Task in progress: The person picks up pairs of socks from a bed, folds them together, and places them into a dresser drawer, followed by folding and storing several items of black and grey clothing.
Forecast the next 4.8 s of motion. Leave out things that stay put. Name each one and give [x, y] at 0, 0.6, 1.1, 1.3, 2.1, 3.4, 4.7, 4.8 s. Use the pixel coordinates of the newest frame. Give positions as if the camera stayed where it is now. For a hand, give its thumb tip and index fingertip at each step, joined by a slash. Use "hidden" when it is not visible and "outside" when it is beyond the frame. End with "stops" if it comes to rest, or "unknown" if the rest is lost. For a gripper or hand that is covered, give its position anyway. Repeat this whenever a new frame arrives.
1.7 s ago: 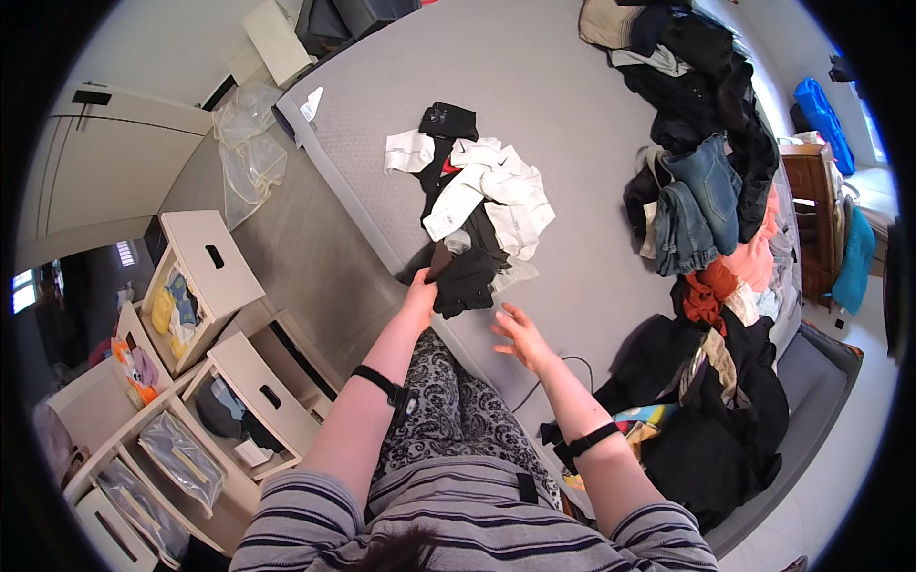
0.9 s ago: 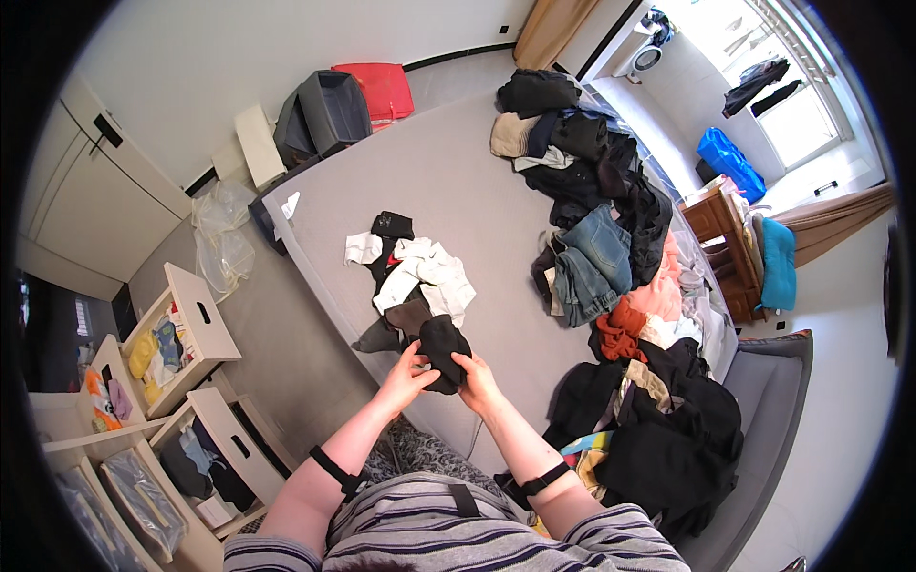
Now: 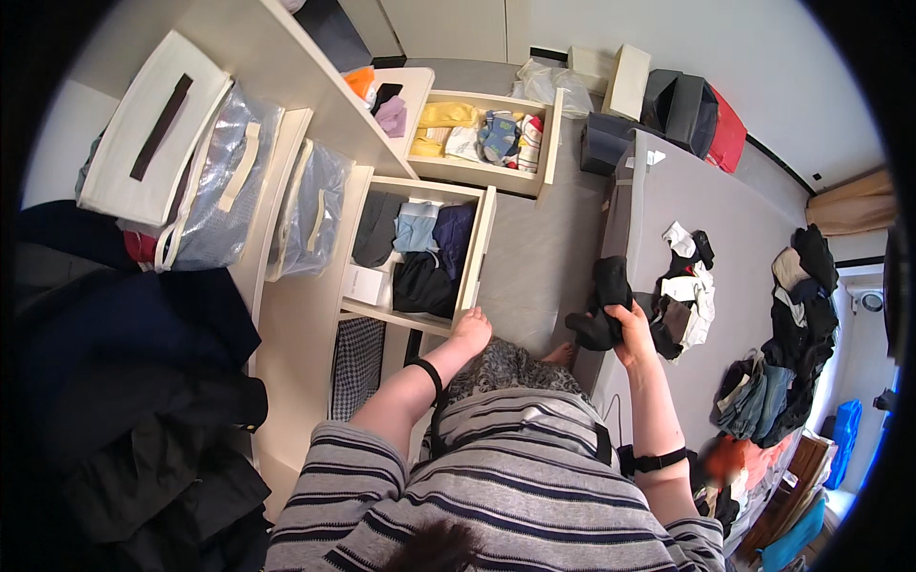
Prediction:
pair of black socks: [605, 303] [586, 295] [564, 295] [547, 293] [537, 303] [576, 280] [532, 299] [533, 297]
cream drawer of dark and blue clothes: [422, 255] [418, 249] [388, 246] [383, 246] [372, 240] stops
left hand: [493, 329]/[490, 326] [465, 312]/[462, 311] [423, 304]/[418, 292] [417, 303]/[408, 287] [461, 328]/[438, 316] [553, 311]/[554, 306] [539, 285]/[535, 261] [539, 284]/[538, 263]
right hand: [619, 305]/[616, 290] [614, 295]/[611, 279] [599, 302]/[598, 287] [588, 308]/[588, 293] [588, 333]/[587, 318] [569, 314]/[592, 266] [568, 285]/[569, 280] [569, 282]/[568, 277]

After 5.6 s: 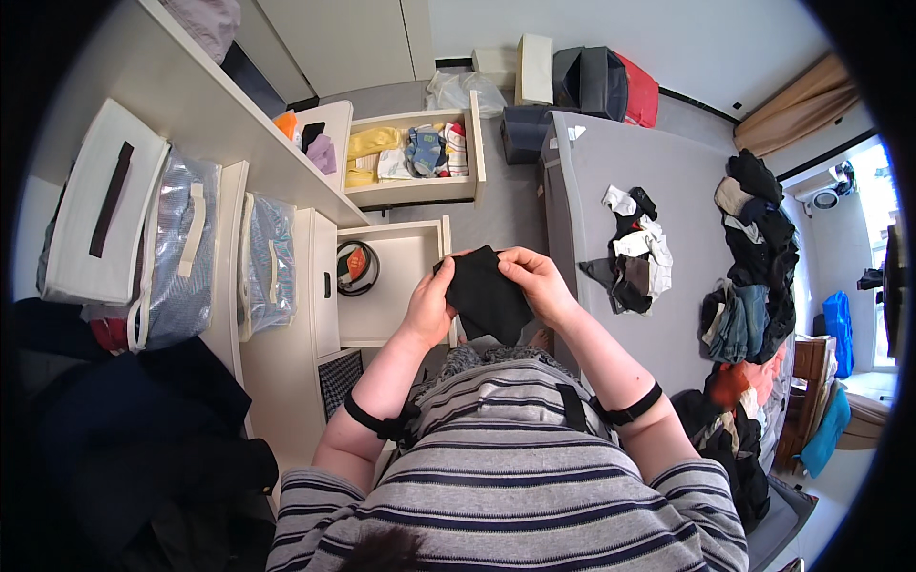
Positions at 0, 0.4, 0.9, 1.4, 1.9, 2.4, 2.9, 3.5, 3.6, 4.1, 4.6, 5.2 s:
pair of black socks: [487, 293] [426, 258] [496, 284] [449, 287] [416, 271] [418, 247] stops
brown socks: [637, 275] [637, 275] [637, 275] [637, 275] [637, 275] [637, 275] [612, 288] [624, 267] [630, 264] [591, 296] [539, 323] [542, 324]
dark grey socks: hidden hidden hidden hidden hidden hidden hidden [629, 278] [629, 278] [629, 278] [629, 278] [607, 297]
left hand: [459, 258]/[483, 252] [397, 242]/[423, 233] [470, 238]/[500, 244] [447, 276]/[452, 275] [409, 290]/[401, 291] [446, 311]/[447, 308] [464, 351]/[464, 349] [498, 363]/[491, 334] [505, 362]/[500, 318] [508, 354]/[507, 342] [484, 359]/[482, 355] [490, 360]/[487, 357]
right hand: [513, 264]/[506, 260] [546, 244]/[546, 233] [515, 252]/[511, 227] [528, 300]/[525, 260] [550, 363]/[550, 332] [562, 362]/[567, 348] [585, 333]/[604, 323] [566, 333]/[576, 329] [553, 348]/[564, 343] [529, 343]/[524, 341] [581, 369]/[584, 356] [566, 345]/[582, 343]

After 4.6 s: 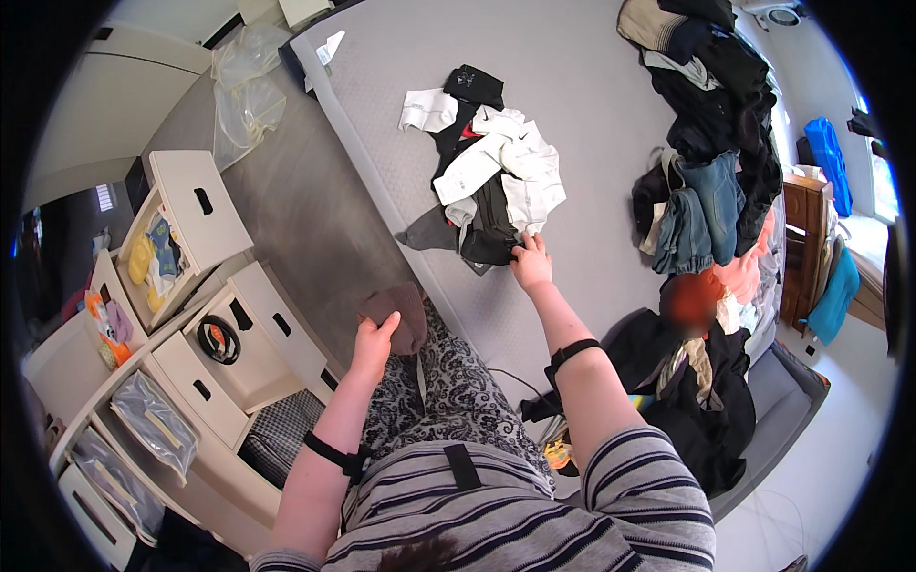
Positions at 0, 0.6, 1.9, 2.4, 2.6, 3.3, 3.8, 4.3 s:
brown socks: [396, 315] [401, 313] [303, 319] [244, 311] stops
dark grey socks: [492, 212] [493, 214] [362, 345] [314, 349] [320, 351] [351, 347] [377, 294] [402, 295]
left hand: [405, 312]/[405, 303] [410, 312]/[410, 304] [330, 301]/[328, 294] [406, 269]/[427, 267] [388, 264]/[415, 246] [393, 280]/[405, 270] [401, 288]/[402, 277] [415, 305]/[416, 290]
right hand: [526, 261]/[524, 245] [497, 242]/[516, 232] [493, 272]/[466, 272] [478, 264]/[441, 264] [471, 269]/[438, 267] [450, 297]/[433, 293] [509, 272]/[517, 254] [521, 263]/[525, 247]

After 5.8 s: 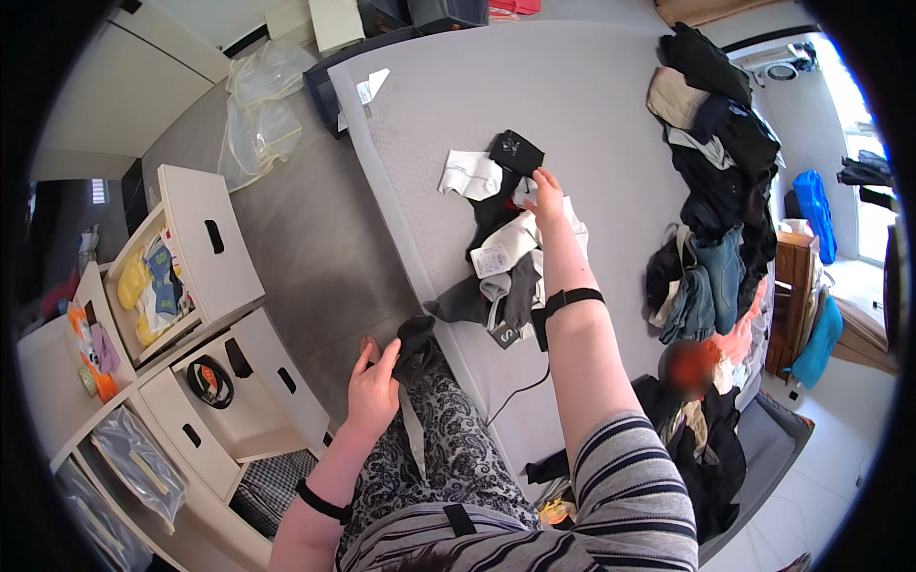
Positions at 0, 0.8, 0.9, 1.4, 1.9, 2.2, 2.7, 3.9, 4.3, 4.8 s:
dark grey socks: [411, 357] [437, 327] [434, 332] [443, 323] [406, 309] [409, 325] [410, 313] [401, 362] [403, 353] [404, 371]
plain black sock: [415, 335] [396, 454] [375, 505] [375, 556] [339, 479] hidden hidden hidden hidden hidden
black sock with small print: [517, 152] [480, 214] [455, 247] [345, 344] [399, 320] [401, 374] [388, 399] [357, 335] [339, 286] [330, 408]
left hand: [399, 374]/[410, 348] [433, 348]/[452, 339] [430, 344]/[448, 336] [398, 321]/[428, 312] [356, 307]/[391, 303] [370, 305]/[408, 302] [373, 288]/[404, 275] [393, 354]/[396, 321] [402, 357]/[401, 313] [405, 361]/[393, 322]
right hand: [544, 167]/[547, 164] [526, 216]/[526, 197] [512, 240]/[508, 217] [444, 280]/[418, 269] [449, 224]/[454, 217] [406, 239]/[436, 218] [431, 294]/[436, 256] [444, 275]/[443, 252] [423, 236]/[432, 218] [395, 297]/[397, 289]

